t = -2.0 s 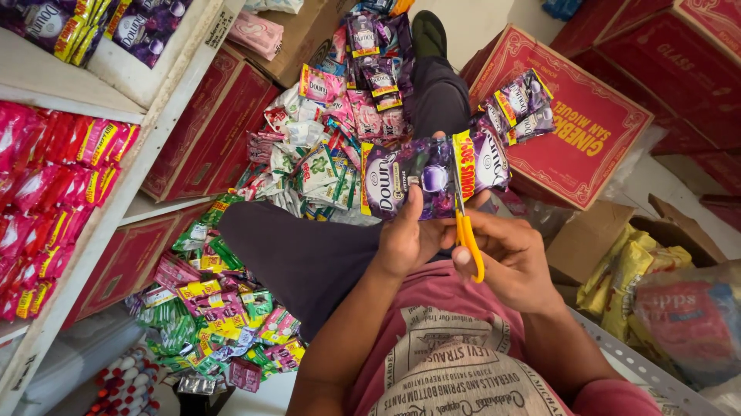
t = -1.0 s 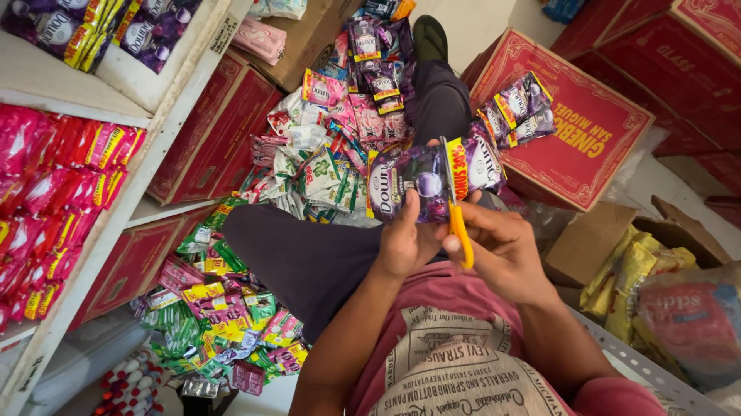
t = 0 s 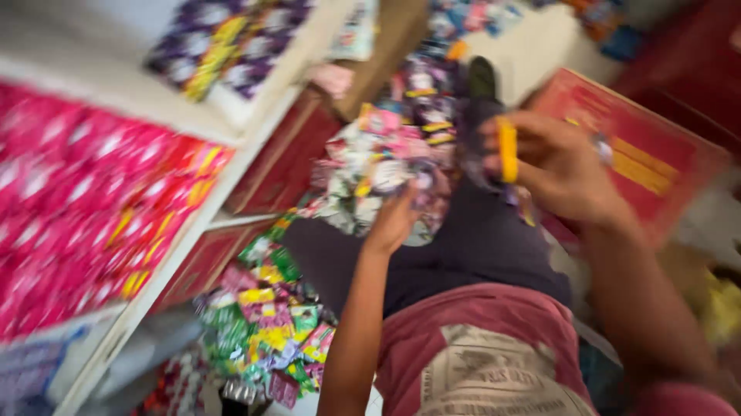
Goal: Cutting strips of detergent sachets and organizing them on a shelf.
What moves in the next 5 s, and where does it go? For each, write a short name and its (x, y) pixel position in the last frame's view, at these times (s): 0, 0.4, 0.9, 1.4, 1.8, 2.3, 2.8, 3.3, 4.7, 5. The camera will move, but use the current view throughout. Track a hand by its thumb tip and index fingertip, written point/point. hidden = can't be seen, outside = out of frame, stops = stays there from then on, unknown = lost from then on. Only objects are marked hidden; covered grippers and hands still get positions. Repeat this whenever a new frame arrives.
yellow-handled scissors: (507, 148) (523, 143) (520, 128) (505, 132) (511, 137) (509, 142) (508, 145) (513, 143) (508, 133) (502, 137)
single purple Downy sachet: (394, 183) (294, 98) (212, 63) (232, 71) (227, 70) (223, 79) stops
left hand: (410, 183)/(428, 180) (311, 117)/(315, 122) (256, 66)/(242, 49) (262, 69)/(240, 61) (259, 66)/(240, 52) (270, 57)/(249, 37) (280, 39)/(265, 13) (303, 8)/outside unknown
right hand: (497, 167)/(492, 130) (515, 166)/(509, 135) (517, 150)/(509, 120) (504, 149)/(495, 128) (510, 154)/(502, 133) (508, 158)/(500, 135) (508, 160)/(500, 139) (512, 156)/(506, 135) (502, 148)/(497, 127) (500, 152)/(495, 129)

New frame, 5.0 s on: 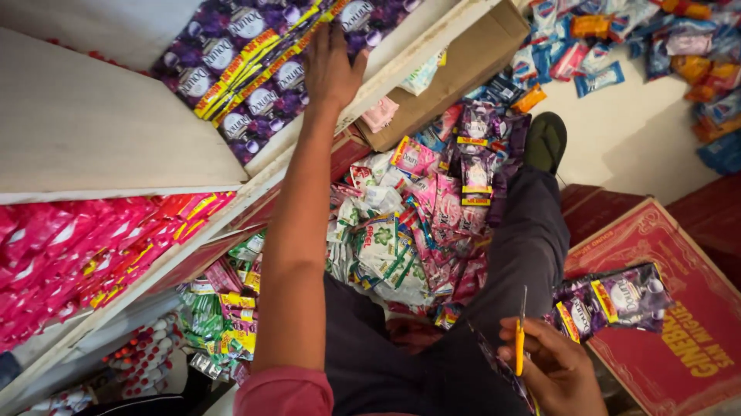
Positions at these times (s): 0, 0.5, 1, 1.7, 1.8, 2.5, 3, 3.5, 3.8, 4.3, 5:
yellow-handled scissors: (520, 340) (521, 338) (553, 332) outside outside outside outside outside outside outside outside
strip of purple Downy sachets: (574, 313) (574, 313) (574, 313) (504, 347) (491, 341) (486, 382) stops
left hand: (366, 53)/(334, 19) (366, 54)/(336, 15) (440, 207)/(438, 193) outside/(496, 391) (457, 406)/(484, 387) outside/(425, 407) outside/(398, 407) outside/(400, 407) outside/(402, 406) outside/(401, 408) outside/(405, 402)
right hand: (512, 356)/(515, 325) (511, 352)/(514, 322) (536, 350)/(546, 316) outside outside outside outside outside outside outside outside

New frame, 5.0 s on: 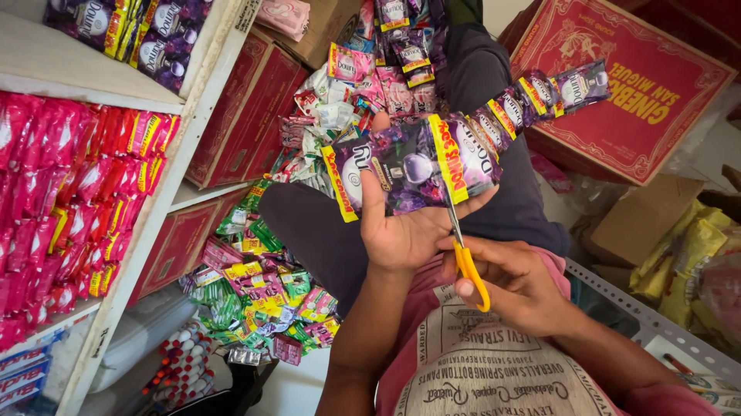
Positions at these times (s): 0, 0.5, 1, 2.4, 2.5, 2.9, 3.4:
strip of purple Downy sachets: (477, 139) (480, 140) (480, 142) (482, 152) stops
left hand: (358, 172)/(385, 118) (365, 174)/(395, 123) (365, 175)/(396, 124) (377, 190)/(401, 144) (375, 191)/(401, 146) (376, 194)/(403, 150) (377, 199)/(400, 154)
right hand: (460, 284)/(441, 246) (465, 280)/(448, 238) (462, 279)/(446, 238) (461, 274)/(447, 234) stops

